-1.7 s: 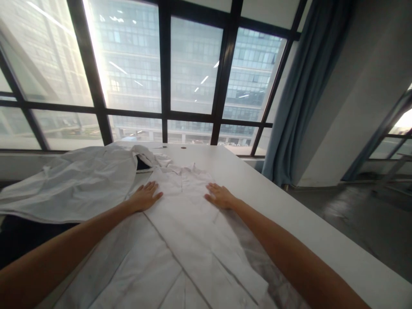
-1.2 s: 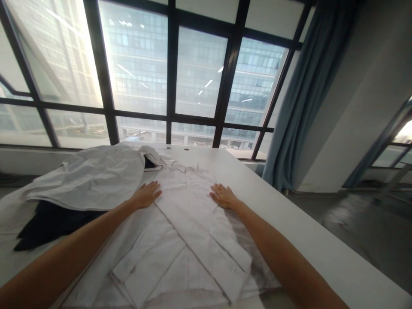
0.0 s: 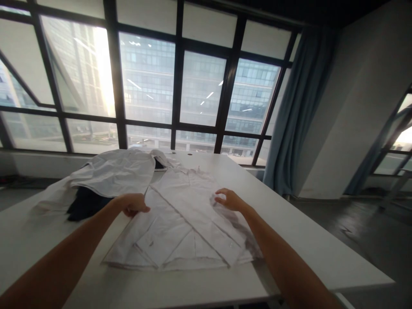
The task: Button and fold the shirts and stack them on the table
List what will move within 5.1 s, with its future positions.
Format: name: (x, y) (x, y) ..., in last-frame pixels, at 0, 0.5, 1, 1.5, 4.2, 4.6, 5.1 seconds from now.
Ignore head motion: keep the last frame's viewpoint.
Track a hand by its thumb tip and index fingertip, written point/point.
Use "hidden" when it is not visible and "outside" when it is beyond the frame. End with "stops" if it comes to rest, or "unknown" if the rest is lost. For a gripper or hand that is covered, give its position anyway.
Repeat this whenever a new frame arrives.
pale pinkish-white shirt: (187, 213) (195, 215) (199, 216) (196, 217) (197, 203) (195, 205) (204, 218)
left hand: (151, 211)/(143, 209) (183, 221)/(187, 206) (198, 212)/(197, 202) (180, 215)/(185, 205) (186, 174)/(183, 172) (187, 179)/(186, 175) (197, 219)/(197, 205)
right hand: (216, 198)/(215, 193) (208, 206)/(206, 202) (207, 205)/(205, 201) (199, 205)/(204, 211) (190, 214)/(187, 204) (198, 200)/(195, 194) (231, 205)/(238, 209)

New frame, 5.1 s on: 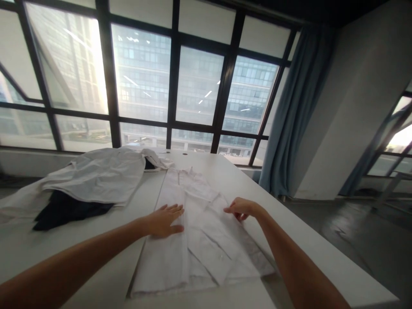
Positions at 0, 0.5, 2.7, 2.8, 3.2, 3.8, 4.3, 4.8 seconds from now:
pale pinkish-white shirt: (193, 225) (188, 223) (181, 212) (181, 213) (181, 213) (184, 219) (185, 217) (182, 221)
left hand: (184, 227)/(186, 209) (177, 223)/(182, 215) (173, 167)/(170, 169) unknown

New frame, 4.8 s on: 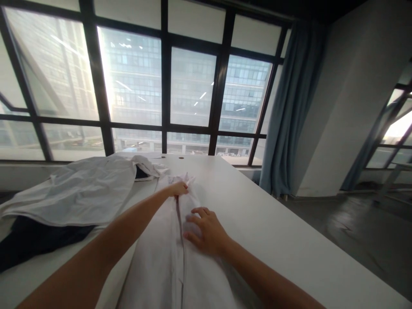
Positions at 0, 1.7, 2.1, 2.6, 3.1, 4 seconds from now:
pale pinkish-white shirt: (177, 242) (183, 221) (181, 221) (177, 241) (173, 242) (181, 240)
left hand: (188, 192)/(190, 191) (201, 179)/(199, 177) (194, 175)/(193, 174) (160, 218)/(164, 206) (165, 253)/(173, 231) (177, 217)/(181, 213)
right hand: (184, 234)/(186, 221) (185, 266)/(178, 254) (181, 264)/(179, 243) (183, 253)/(180, 224) (175, 249)/(175, 222) (200, 186)/(197, 184)

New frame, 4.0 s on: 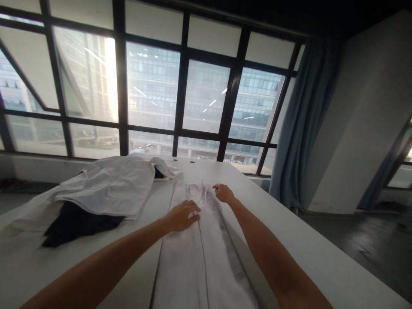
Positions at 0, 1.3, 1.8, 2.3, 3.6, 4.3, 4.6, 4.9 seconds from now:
pale pinkish-white shirt: (198, 239) (193, 225) (192, 226) (194, 227) (192, 231) (191, 241) (192, 239) (197, 236)
left hand: (198, 216)/(201, 213) (184, 190)/(185, 188) (175, 183)/(176, 182) (181, 184)/(180, 184) (181, 202)/(184, 199) (153, 269)/(175, 240) (171, 254)/(177, 254) (167, 230)/(170, 231)
right hand: (215, 190)/(212, 188) (202, 186)/(204, 189) (201, 189)/(202, 190) (201, 189)/(199, 190) (208, 201)/(207, 197) (223, 256)/(205, 235) (219, 255)/(212, 252) (233, 236)/(221, 233)

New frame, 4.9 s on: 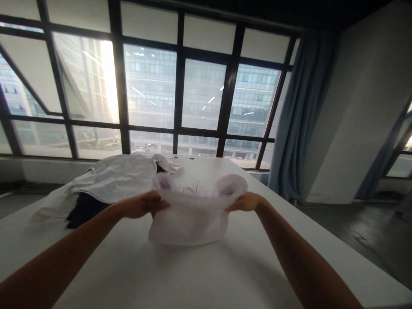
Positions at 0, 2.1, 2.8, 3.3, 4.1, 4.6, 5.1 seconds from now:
pale pinkish-white shirt: (193, 210) (185, 209) (184, 212) (185, 210) (189, 205) (214, 194) (238, 191)
left hand: (169, 205)/(172, 208) (180, 217)/(181, 206) (178, 194)/(177, 188) (177, 192)/(174, 186) (174, 216)/(174, 204) stops
right hand: (222, 208)/(214, 209) (205, 219)/(203, 204) (184, 199)/(187, 192) (191, 193)/(199, 185) (194, 212)/(199, 201) (207, 208)/(209, 199) unknown

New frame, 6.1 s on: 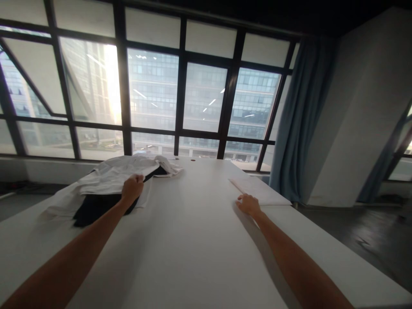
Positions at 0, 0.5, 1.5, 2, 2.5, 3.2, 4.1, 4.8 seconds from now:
white button-up shirt: (122, 174) (140, 200) (160, 222) (152, 216) (157, 220) (164, 229) (186, 214) (181, 216)
left hand: (142, 176)/(143, 180) (177, 207)/(172, 210) (161, 214)/(162, 204) (160, 219)/(163, 206) (160, 218)/(163, 207) (164, 206)/(164, 204) (182, 186)/(181, 187) (135, 176)/(137, 176)
right hand: (237, 202)/(238, 200) (233, 203)/(233, 202) (209, 192)/(209, 188) (190, 182)/(187, 181) (197, 177)/(199, 182) (239, 210)/(238, 207) unknown

